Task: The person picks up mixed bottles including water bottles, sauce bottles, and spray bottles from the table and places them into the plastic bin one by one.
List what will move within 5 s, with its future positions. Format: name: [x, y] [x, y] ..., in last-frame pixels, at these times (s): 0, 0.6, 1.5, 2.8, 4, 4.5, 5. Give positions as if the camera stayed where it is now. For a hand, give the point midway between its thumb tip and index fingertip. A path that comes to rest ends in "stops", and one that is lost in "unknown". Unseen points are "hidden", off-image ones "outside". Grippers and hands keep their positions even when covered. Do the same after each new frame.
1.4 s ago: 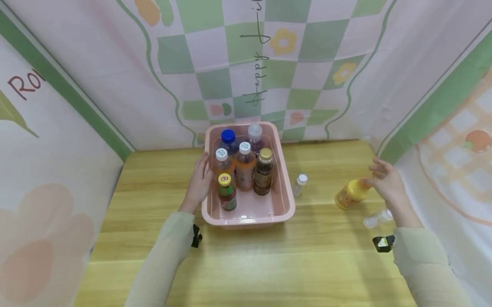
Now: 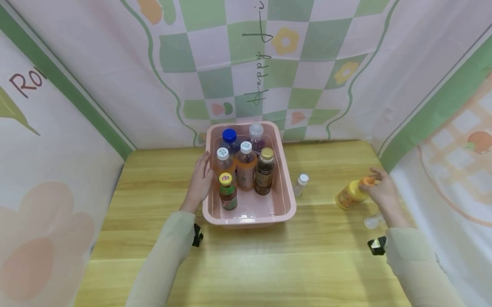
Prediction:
yellow squeeze bottle with orange cap: [354, 194] [354, 194] [351, 186] [330, 158] [269, 173] [256, 178] [250, 184]
right hand: [377, 177] [377, 178] [376, 168] [355, 132] [277, 154] [260, 163] [253, 174]

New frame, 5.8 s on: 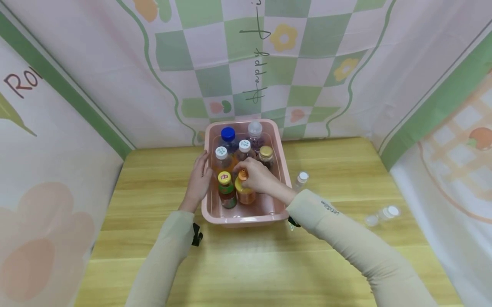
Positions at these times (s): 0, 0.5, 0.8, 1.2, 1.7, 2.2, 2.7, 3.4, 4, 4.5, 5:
right hand: [249, 178] [250, 181] [251, 183] [252, 183] [253, 181] [253, 174] [271, 162] [317, 143] [373, 145] [387, 176] [389, 191]

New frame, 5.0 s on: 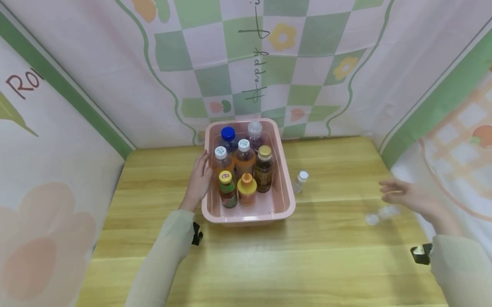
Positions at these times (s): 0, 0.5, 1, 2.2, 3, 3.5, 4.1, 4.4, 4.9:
small clear bottle with white cap: [382, 215] [381, 214] [381, 213] [374, 173] [343, 153] [313, 154] [285, 164] [275, 174] [269, 183]
right hand: [389, 191] [392, 206] [396, 204] [393, 153] [362, 132] [326, 136] [294, 148] [283, 160] [274, 174]

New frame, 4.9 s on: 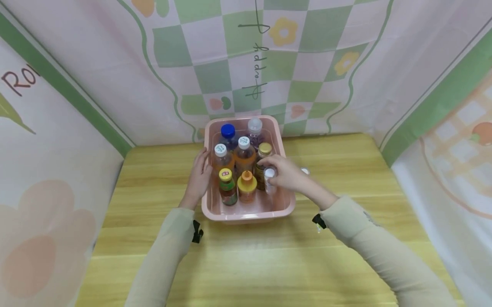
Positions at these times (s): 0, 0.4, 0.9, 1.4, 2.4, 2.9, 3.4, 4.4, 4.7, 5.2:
small clear bottle with white cap: [270, 181] [266, 185] [264, 188] [264, 189] stops
right hand: [274, 172] [273, 176] [270, 180] [271, 181] [270, 184] [270, 182] [271, 183] [276, 168] [295, 153] [308, 159]

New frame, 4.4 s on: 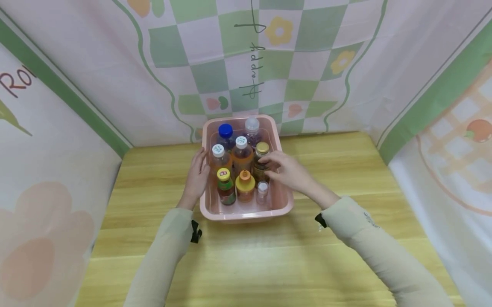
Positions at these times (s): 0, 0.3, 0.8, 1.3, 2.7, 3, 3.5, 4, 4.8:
small clear bottle with white cap: [298, 177] [298, 177] [298, 177] [297, 179] [306, 157] [308, 148] [296, 149] [273, 159] [245, 186]
right hand: [273, 167] [293, 152] [305, 158] [306, 165] [325, 139] [327, 127] [312, 125] [283, 139] [248, 174]

